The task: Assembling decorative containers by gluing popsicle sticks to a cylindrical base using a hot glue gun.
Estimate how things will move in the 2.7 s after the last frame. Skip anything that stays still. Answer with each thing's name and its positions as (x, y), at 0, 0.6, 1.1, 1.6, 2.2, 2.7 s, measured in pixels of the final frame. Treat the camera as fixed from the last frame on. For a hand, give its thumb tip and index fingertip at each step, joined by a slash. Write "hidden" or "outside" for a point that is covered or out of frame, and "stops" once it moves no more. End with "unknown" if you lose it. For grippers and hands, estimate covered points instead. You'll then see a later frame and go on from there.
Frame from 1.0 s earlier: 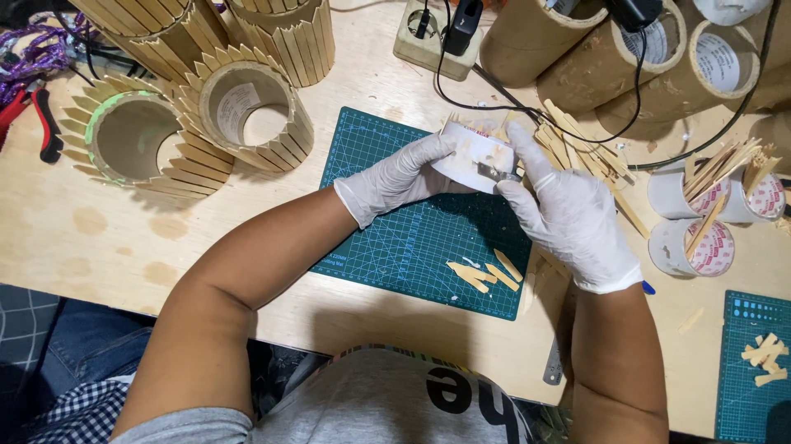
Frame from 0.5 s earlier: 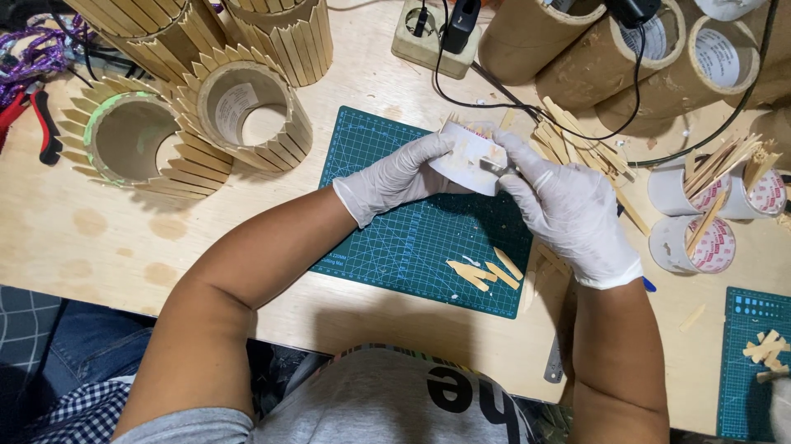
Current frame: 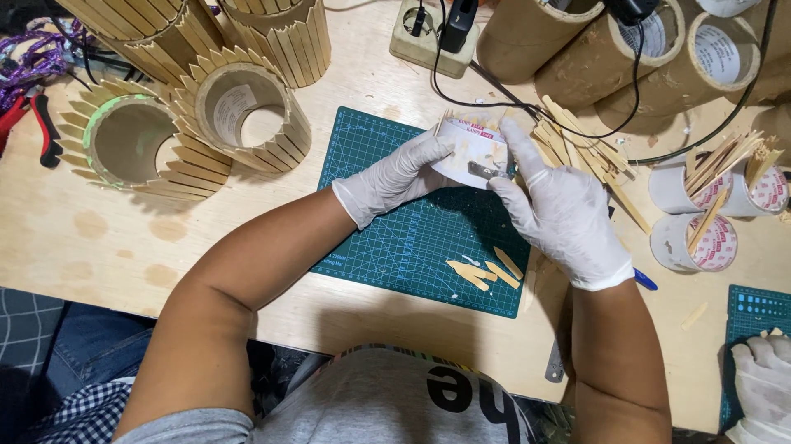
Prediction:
metal utility knife: (492, 174) (505, 161) (499, 164) (504, 157) (505, 158) (491, 176)
left hand: (459, 141)/(477, 117) (458, 145)/(479, 126) (459, 142)/(479, 119) (458, 145)/(477, 122) (460, 146)/(483, 124) (442, 127)/(482, 119)
right hand: (501, 186)/(505, 121) (512, 170)/(498, 132) (513, 175)/(507, 127) (516, 172)/(506, 130) (518, 165)/(505, 134) (495, 184)/(513, 118)

